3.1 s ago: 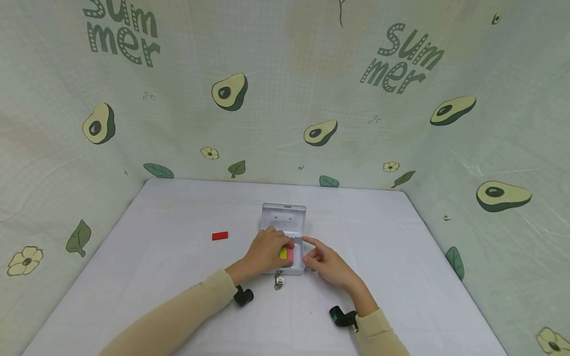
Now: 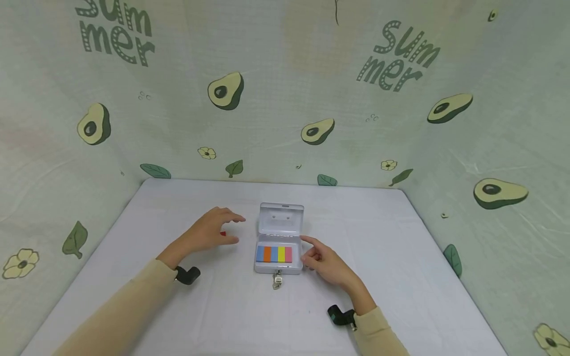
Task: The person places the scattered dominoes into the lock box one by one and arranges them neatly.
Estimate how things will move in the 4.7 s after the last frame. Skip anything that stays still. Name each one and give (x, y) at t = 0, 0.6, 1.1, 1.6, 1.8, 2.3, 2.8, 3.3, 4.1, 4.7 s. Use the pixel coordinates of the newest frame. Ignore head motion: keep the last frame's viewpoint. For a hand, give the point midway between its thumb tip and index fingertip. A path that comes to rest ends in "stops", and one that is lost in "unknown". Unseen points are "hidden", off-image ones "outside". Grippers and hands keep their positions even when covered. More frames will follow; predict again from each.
red domino: (218, 236) (218, 236) (218, 236) (215, 237) (214, 238) (213, 239) (213, 240) (215, 241) (217, 238) (232, 235)
left hand: (240, 233) (227, 241) (221, 244) (215, 244) (213, 243) (211, 243) (212, 244) (214, 246) (217, 244) (233, 239)

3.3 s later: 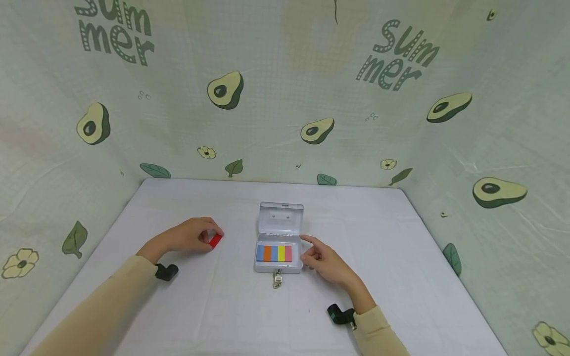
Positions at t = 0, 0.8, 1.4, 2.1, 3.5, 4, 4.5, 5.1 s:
red domino: (215, 240) (217, 238) (231, 234) (262, 239) (291, 248) stops
left hand: (214, 245) (217, 243) (233, 239) (265, 245) (295, 253) stops

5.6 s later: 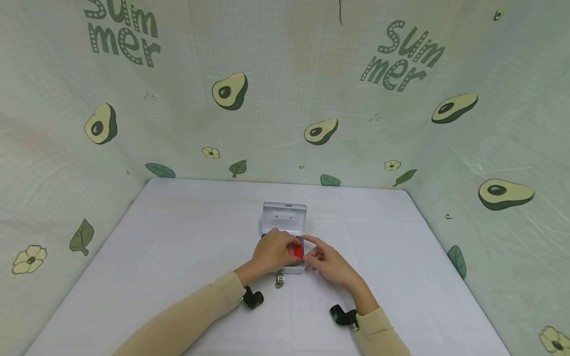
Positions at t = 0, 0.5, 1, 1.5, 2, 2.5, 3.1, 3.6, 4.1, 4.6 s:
left hand: (302, 258) (302, 258) (302, 258) (302, 259) (300, 258) (297, 257) (287, 249) (272, 241) (262, 239) (244, 236)

